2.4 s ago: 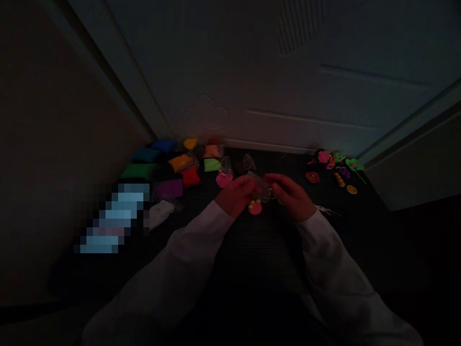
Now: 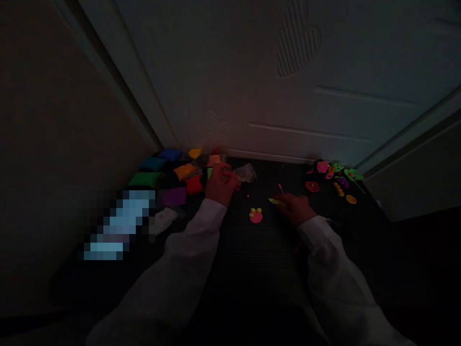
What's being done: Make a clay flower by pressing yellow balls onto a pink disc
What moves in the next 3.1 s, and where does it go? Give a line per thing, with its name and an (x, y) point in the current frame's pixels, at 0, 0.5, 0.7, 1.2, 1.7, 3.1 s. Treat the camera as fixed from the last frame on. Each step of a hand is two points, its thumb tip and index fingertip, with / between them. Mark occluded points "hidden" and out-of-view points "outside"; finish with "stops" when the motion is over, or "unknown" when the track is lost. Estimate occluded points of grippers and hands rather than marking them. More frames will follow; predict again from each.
clear plastic wrapper: (243, 174) (248, 163) stops
yellow clay lump: (276, 202) (298, 188) (292, 190) (277, 194) (260, 199) (248, 206)
left hand: (238, 176)/(230, 170) (243, 155)/(240, 155) (240, 154)/(236, 152) (254, 186)/(253, 188) (262, 203)/(263, 197) (256, 192)/(259, 191)
right hand: (277, 206)/(273, 198) (286, 185)/(288, 185) (296, 179)/(290, 189) (285, 182)/(281, 179) (268, 201)/(262, 178) (254, 215)/(256, 203)

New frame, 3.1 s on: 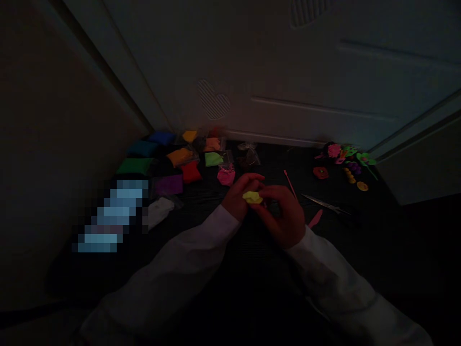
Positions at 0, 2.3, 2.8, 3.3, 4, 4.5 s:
yellow clay lump: (252, 197) (269, 235) (281, 218) (226, 174) (257, 189) (265, 197)
right hand: (258, 207)/(261, 194) (292, 211)/(303, 175) (300, 191)/(310, 160) (301, 232)/(293, 223) (264, 200)/(258, 183) (266, 206)/(263, 196)

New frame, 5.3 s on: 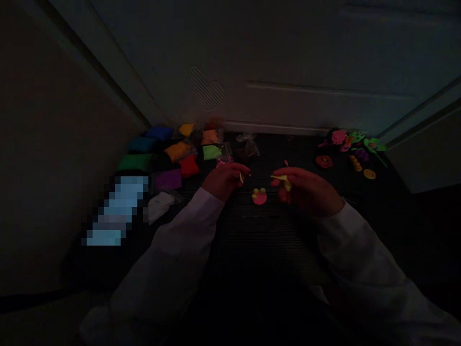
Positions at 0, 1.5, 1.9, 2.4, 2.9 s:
yellow clay lump: (285, 181) (299, 171) (308, 177) (295, 178) (291, 166)
small oval yellow clay piece: (241, 177) hidden hidden hidden (229, 188)
left hand: (243, 172)/(246, 169) (233, 157)/(232, 182) (246, 176)/(236, 186) (245, 181)/(236, 184) (224, 130)/(230, 121)
right hand: (287, 178)/(275, 175) (292, 170)/(289, 161) (325, 149)/(303, 180) (298, 160)/(293, 172) (294, 154)/(294, 145)

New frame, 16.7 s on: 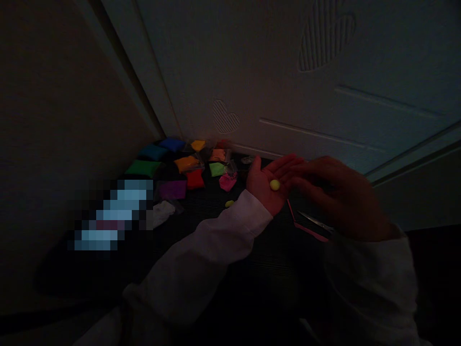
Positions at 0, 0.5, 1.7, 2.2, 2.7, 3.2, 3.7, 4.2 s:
yellow clay lump: (274, 185) (276, 193) (267, 243) (267, 248) (268, 247) (265, 252) hidden hidden
flat pink plastic clay knife: (311, 232) (311, 232) (311, 232) (314, 234) (310, 242) (302, 243) (303, 243) (306, 244)
left hand: (260, 156)/(294, 156) (228, 119)/(263, 126) (253, 221)/(252, 219) (262, 242)/(262, 238) (269, 257)/(267, 239) (264, 258)/(268, 245) (266, 298)/(272, 266) (274, 315)/(276, 271)
right hand: (298, 184)/(290, 173) (282, 204)/(277, 191) (272, 249)/(267, 242) (315, 236)/(314, 223) (314, 244)/(313, 244) (306, 247)/(302, 241) stops

